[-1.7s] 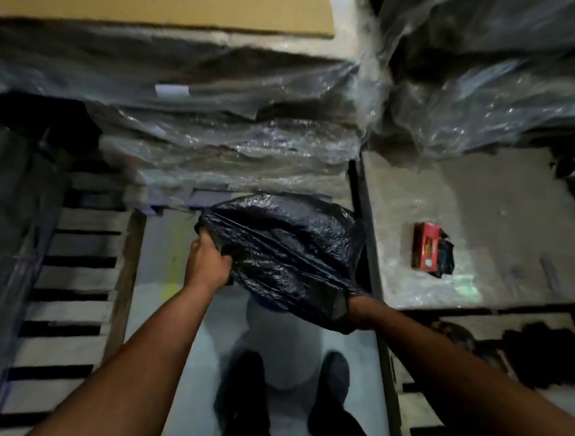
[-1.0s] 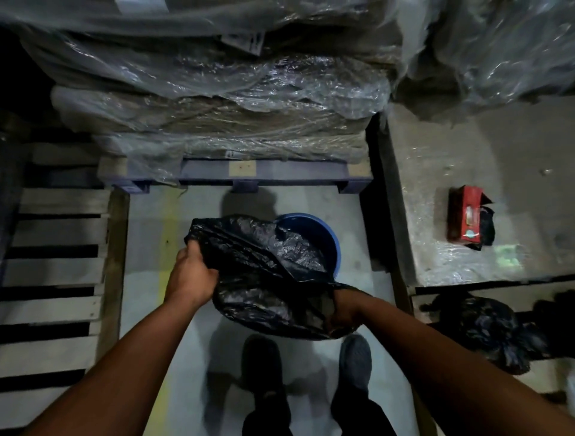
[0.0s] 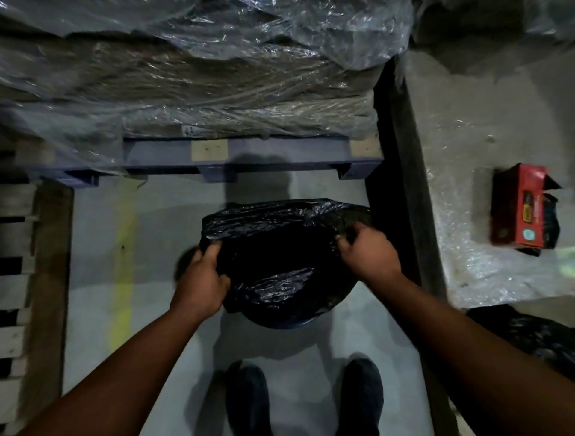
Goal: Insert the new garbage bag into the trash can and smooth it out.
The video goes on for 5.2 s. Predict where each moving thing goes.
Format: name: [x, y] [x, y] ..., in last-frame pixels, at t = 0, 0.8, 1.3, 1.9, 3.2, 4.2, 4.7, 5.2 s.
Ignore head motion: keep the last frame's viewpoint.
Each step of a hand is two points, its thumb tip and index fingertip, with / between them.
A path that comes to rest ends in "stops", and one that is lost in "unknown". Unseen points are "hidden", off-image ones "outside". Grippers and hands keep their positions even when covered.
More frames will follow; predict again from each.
black plastic garbage bag: [283, 261] [282, 256] [278, 261] [285, 292] [283, 263] [284, 268] [279, 271] [277, 268]
left hand: [225, 276]/[223, 237] [219, 265]/[226, 239] [238, 275]/[245, 241] [235, 318]/[236, 314] [228, 209]/[229, 220] [276, 263]/[277, 261] [268, 268]/[267, 269] [271, 281]/[271, 279]
right hand: [338, 236]/[347, 238] [269, 272]/[271, 260] [279, 280]/[284, 278] [343, 303]/[341, 298] [342, 211]/[333, 214] [285, 246]/[285, 248] [284, 252]/[285, 254] [281, 278]/[282, 281]

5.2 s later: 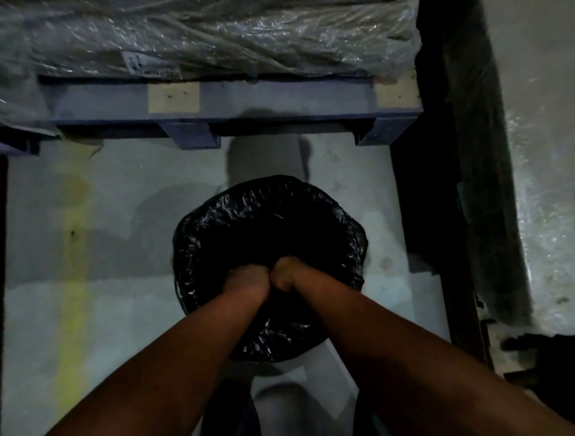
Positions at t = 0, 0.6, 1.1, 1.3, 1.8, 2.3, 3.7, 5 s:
black plastic garbage bag: [271, 263] [262, 268] [264, 263] [270, 264] [266, 266] [260, 271] [254, 288] [251, 293]
left hand: [261, 282]/[262, 277] [261, 319]/[274, 300] [259, 314]/[260, 306] [218, 223]/[203, 204] [183, 233]/[191, 243] [164, 242]/[178, 255] [185, 310]/[202, 323] [191, 214]/[166, 211]
right hand: [276, 277]/[278, 279] [254, 259]/[255, 251] [246, 254]/[254, 255] [318, 202]/[329, 192] [336, 192]/[330, 224] [351, 196]/[328, 225] [337, 262]/[340, 271] [282, 179]/[299, 193]

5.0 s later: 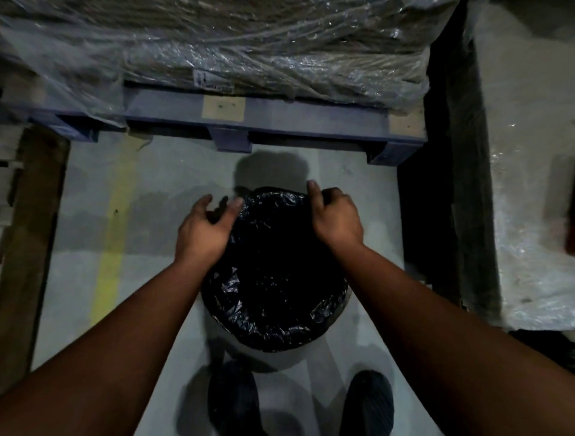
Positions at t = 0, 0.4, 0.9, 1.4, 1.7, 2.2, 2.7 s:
left hand: [239, 199]/[212, 197] [253, 200]/[231, 225] [252, 202]/[227, 223] [231, 195]/[233, 221] [222, 189]/[222, 216] [235, 219]/[229, 209] [237, 225]/[219, 199]
right hand: [311, 180]/[320, 195] [303, 182]/[315, 211] [304, 182]/[315, 211] [309, 176]/[315, 213] [311, 171]/[317, 208] [260, 266]/[259, 260] [275, 265]/[279, 260]

